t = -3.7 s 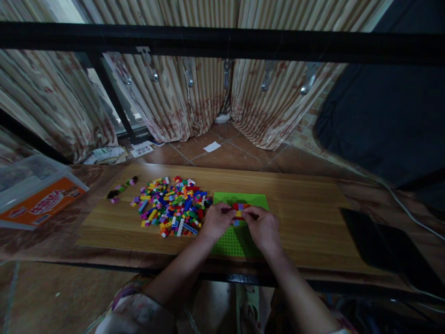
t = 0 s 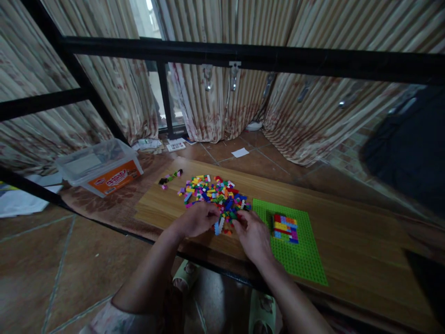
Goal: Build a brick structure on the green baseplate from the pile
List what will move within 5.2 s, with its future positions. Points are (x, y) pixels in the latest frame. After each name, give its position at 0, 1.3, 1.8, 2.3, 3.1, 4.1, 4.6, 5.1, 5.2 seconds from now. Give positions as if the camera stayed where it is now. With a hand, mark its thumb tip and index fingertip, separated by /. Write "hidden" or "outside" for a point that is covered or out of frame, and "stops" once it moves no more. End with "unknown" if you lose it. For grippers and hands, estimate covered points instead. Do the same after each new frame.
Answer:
long light blue brick: (217, 227) (228, 223) stops
dark green brick: (233, 221) (305, 232) (292, 227) (292, 226) (295, 233) stops
left hand: (218, 218)/(220, 224) (267, 228)/(271, 220) (282, 224)/(281, 212) (286, 223)/(280, 213) (281, 215)/(280, 212) (283, 219)/(283, 213) (235, 190)/(237, 190) (215, 196)/(218, 197) (216, 201)/(219, 204)
right hand: (237, 221)/(236, 214) (308, 235)/(303, 226) (301, 235)/(293, 223) (301, 231)/(295, 226) (304, 226)/(297, 224) (304, 223)/(296, 223) (262, 228)/(255, 223) (226, 230)/(231, 226) (226, 230)/(231, 230)

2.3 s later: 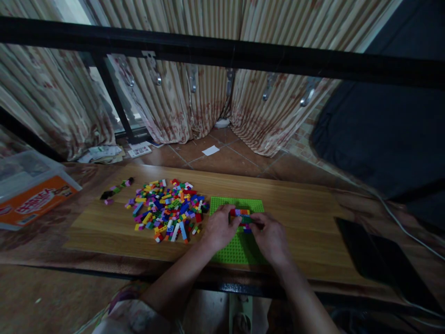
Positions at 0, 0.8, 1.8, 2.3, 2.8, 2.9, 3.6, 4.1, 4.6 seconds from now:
long light blue brick: (183, 231) (183, 231) (183, 231) (183, 231) (183, 231) (183, 231) (193, 219) (194, 215) (208, 215)
left hand: (239, 218)/(236, 209) (234, 211)/(235, 207) (235, 215)/(237, 208) (180, 196)/(185, 194) (159, 205)/(167, 205) (162, 210)/(168, 213) (188, 217)/(192, 219) (177, 210)/(181, 211) (176, 221)/(180, 222)
right hand: (253, 223)/(248, 219) (255, 218)/(251, 216) (256, 215)/(252, 215) (211, 230)/(206, 225) (180, 238)/(186, 233) (181, 239)/(187, 236) (190, 224)/(190, 221) (195, 220)/(198, 217) (211, 220)/(214, 215)

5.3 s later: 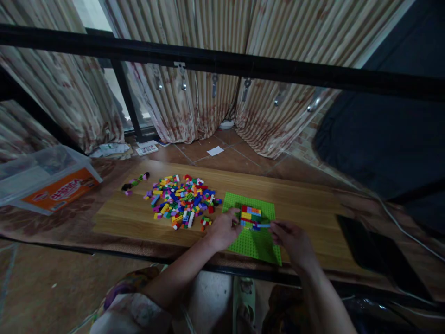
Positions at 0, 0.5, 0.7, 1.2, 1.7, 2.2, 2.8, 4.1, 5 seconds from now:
long light blue brick: (264, 225) (258, 221) (257, 221) (256, 222) stops
red brick: hidden hidden hidden hidden hidden hidden hidden (203, 212) (245, 211)
left hand: (241, 226)/(241, 212) (250, 228)/(246, 209) (250, 225)/(246, 209) (247, 224)/(245, 213) (245, 222)/(246, 223) (250, 218)/(244, 223) (242, 216)/(245, 223) (208, 238)/(210, 244) (214, 224)/(217, 227)
right hand: (268, 224)/(270, 224) (265, 219)/(264, 222) (265, 218)/(263, 222) (267, 221)/(264, 224) (264, 223)/(263, 224) (264, 222)/(262, 224) (267, 220)/(262, 223) (205, 209)/(202, 211) (243, 211)/(240, 207)

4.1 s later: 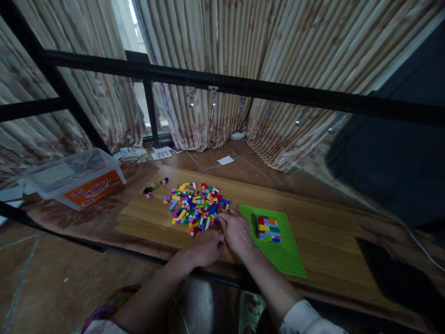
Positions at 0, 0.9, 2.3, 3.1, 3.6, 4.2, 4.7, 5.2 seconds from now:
red brick: (220, 221) (262, 223) (264, 233) stops
left hand: (224, 248)/(226, 253) (231, 234)/(233, 237) (260, 252)/(259, 233) (262, 256)/(260, 235) (256, 249)/(253, 232) (224, 213)/(220, 203) (194, 197)/(195, 192) (196, 200)/(198, 196)
right hand: (222, 218)/(218, 219) (261, 223)/(257, 219) (274, 225)/(273, 224) (265, 229)/(277, 222) (280, 221)/(280, 221) (271, 215)/(268, 212) (207, 238)/(207, 224) (210, 233)/(205, 227)

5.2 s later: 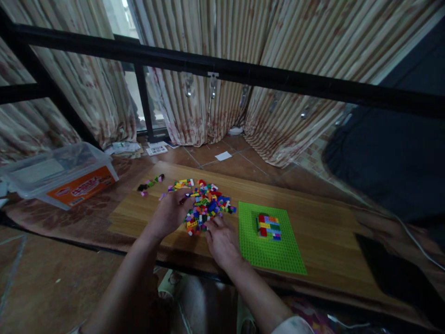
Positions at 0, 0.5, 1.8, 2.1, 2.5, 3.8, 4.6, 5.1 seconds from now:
long white brick: (207, 224) (208, 223) (231, 219) (239, 222) (278, 235) (273, 232) stops
left hand: (194, 199)/(196, 194) (212, 205)/(213, 200) (226, 216)/(230, 220) (234, 223)/(238, 224) (260, 232)/(258, 227) (265, 229)/(257, 219) (256, 219)/(253, 215) (263, 230)/(267, 221)
right hand: (209, 232)/(203, 226) (222, 229)/(213, 222) (237, 224)/(233, 225) (244, 225)/(241, 223) (284, 240)/(280, 239) (280, 231)/(278, 233) (288, 223)/(285, 228) (280, 226)/(275, 229)

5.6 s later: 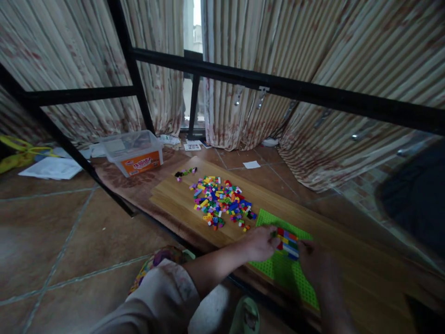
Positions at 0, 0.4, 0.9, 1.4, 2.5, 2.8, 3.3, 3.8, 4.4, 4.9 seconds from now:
left hand: (280, 240)/(283, 234) (236, 185)/(239, 184) (181, 163)/(183, 163) (171, 158)/(174, 160) (160, 156)/(165, 159) (163, 157)/(168, 160) (172, 160)/(176, 162) (173, 161)/(177, 162) (170, 159)/(175, 162) (167, 160)/(172, 163)
right hand: (300, 241)/(299, 244) (248, 224)/(247, 221) (208, 227)/(202, 224) (222, 216)/(220, 212) (245, 191)/(246, 195) (239, 194)/(240, 198) (237, 180)/(236, 184) (230, 173)/(229, 177) (213, 167)/(213, 171) (206, 167)/(207, 171)

